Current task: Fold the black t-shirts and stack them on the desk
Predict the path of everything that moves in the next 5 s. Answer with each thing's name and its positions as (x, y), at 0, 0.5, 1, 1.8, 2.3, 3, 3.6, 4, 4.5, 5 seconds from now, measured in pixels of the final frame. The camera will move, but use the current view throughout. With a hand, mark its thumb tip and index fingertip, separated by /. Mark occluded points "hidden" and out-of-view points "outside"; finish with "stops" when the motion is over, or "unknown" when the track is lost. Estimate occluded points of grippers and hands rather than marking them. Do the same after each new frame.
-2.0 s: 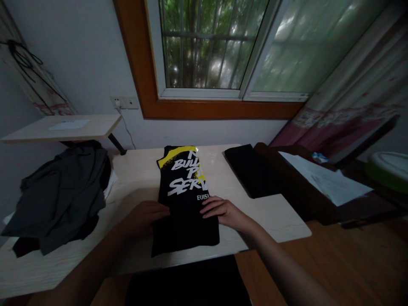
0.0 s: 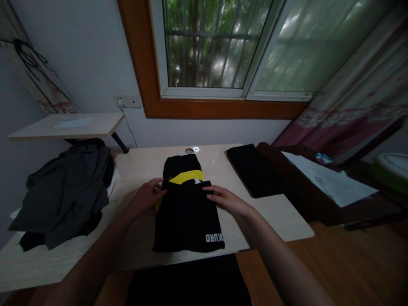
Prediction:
black t-shirt with white and yellow print: (186, 205) (186, 203) (184, 201) (183, 190) (183, 205) stops
left hand: (167, 191)/(165, 181) (169, 188)/(168, 183) (162, 175)/(158, 174) (169, 168)/(162, 157) (165, 176)/(167, 168) (158, 174)/(162, 171) (177, 183)/(179, 172) (170, 179)/(171, 168) stops
right hand: (207, 196)/(202, 189) (207, 181)/(202, 180) (207, 179)/(202, 173) (196, 167)/(198, 155) (200, 173)/(198, 167) (203, 174)/(199, 162) (186, 185)/(184, 174) (189, 181)/(190, 170) (189, 181)/(189, 169) unknown

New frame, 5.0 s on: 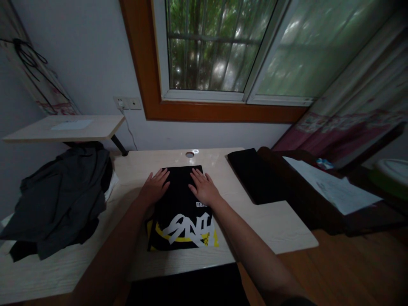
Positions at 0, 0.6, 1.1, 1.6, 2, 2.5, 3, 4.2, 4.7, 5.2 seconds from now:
black t-shirt with white and yellow print: (182, 208) (182, 208) (182, 208) (182, 208) (182, 208) (182, 205) (170, 192) (169, 192) (176, 197) (177, 195)
left hand: (169, 183)/(171, 172) (168, 183)/(171, 173) (161, 180)/(165, 172) (160, 179)/(161, 171) (165, 183)/(163, 172) (165, 191)/(162, 172) (152, 179)/(151, 172) (143, 185)/(157, 182) (169, 208)/(177, 198) (159, 229)/(173, 215)

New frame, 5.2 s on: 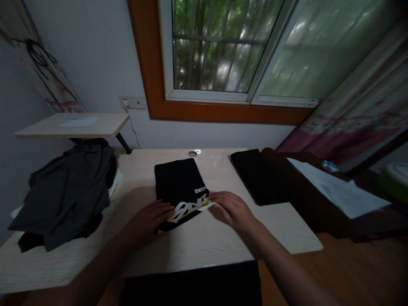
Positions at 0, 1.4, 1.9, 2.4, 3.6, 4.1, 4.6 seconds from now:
black t-shirt with white and yellow print: (179, 193) (181, 192) (181, 192) (181, 192) (180, 195) (180, 195) (187, 197)
left hand: (161, 227)/(175, 213) (160, 182)/(154, 172) (159, 181)/(154, 173) (156, 180)/(152, 174) (161, 186)/(163, 177) (150, 187)/(162, 178) (156, 192)/(169, 186)
right hand: (216, 206)/(209, 202) (201, 181)/(203, 170) (202, 181)/(203, 170) (203, 180)/(204, 170) (201, 186)/(198, 176) (208, 184)/(201, 177) (210, 182)/(202, 178)

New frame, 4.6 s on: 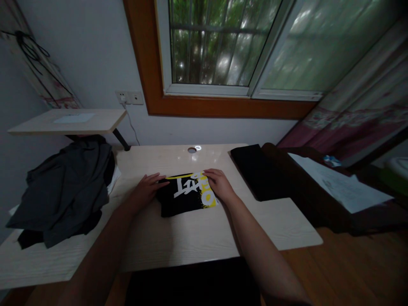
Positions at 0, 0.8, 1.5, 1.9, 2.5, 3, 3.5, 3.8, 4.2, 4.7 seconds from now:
black t-shirt with white and yellow print: (186, 194) (181, 189) (170, 184) (175, 183) (179, 183) (176, 188) (179, 188) (176, 184) (178, 189) (179, 190)
left hand: (155, 188)/(168, 183) (150, 183)/(161, 178) (152, 180)/(157, 172) (173, 197)/(180, 181) (165, 187)/(166, 182) (160, 182)/(162, 182) (164, 182)/(162, 170) (163, 183)/(167, 176) (161, 191)/(169, 187) (160, 192)/(172, 188)
right hand: (209, 178)/(202, 174) (202, 182)/(196, 179) (193, 193)/(188, 191) (194, 190)/(190, 185) (200, 183)/(202, 169) (196, 186)/(198, 168) (208, 169)/(210, 162) (199, 178)/(198, 167) (193, 187)/(186, 179) (200, 186)/(189, 178)

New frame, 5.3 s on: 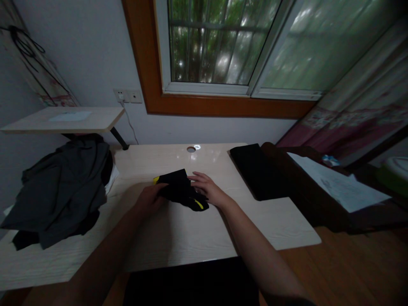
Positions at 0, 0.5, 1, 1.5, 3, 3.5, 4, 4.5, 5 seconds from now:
black t-shirt with white and yellow print: (180, 189) (170, 178) (176, 182) (177, 194) stops
left hand: (166, 195)/(170, 187) (154, 175)/(156, 168) (162, 177)/(145, 164) (161, 187)/(170, 179) (179, 183)/(184, 171) (162, 175)/(164, 166) (156, 174)/(159, 171) (162, 174)/(160, 170) (169, 176)/(155, 165)
right hand: (196, 189)/(187, 185) (183, 198)/(181, 183) (189, 186)/(190, 176) (197, 183)/(195, 182) (189, 188)/(188, 176) (198, 183)/(197, 172) (193, 185)/(191, 172) (192, 187)/(190, 176) (193, 188)/(190, 177)

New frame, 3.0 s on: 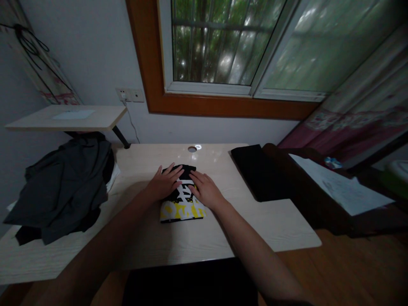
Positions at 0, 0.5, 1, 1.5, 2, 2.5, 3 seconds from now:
left hand: (180, 182)/(185, 171) (163, 175)/(165, 165) (157, 174)/(160, 171) (162, 173)/(161, 170) (169, 176)/(156, 164) (172, 179)/(159, 160) (171, 181)/(166, 160)
right hand: (190, 187)/(189, 175) (198, 182)/(197, 172) (194, 185)/(192, 172) (193, 187)/(191, 176) (193, 188)/(191, 177) (195, 182)/(200, 165) (191, 191)/(188, 187)

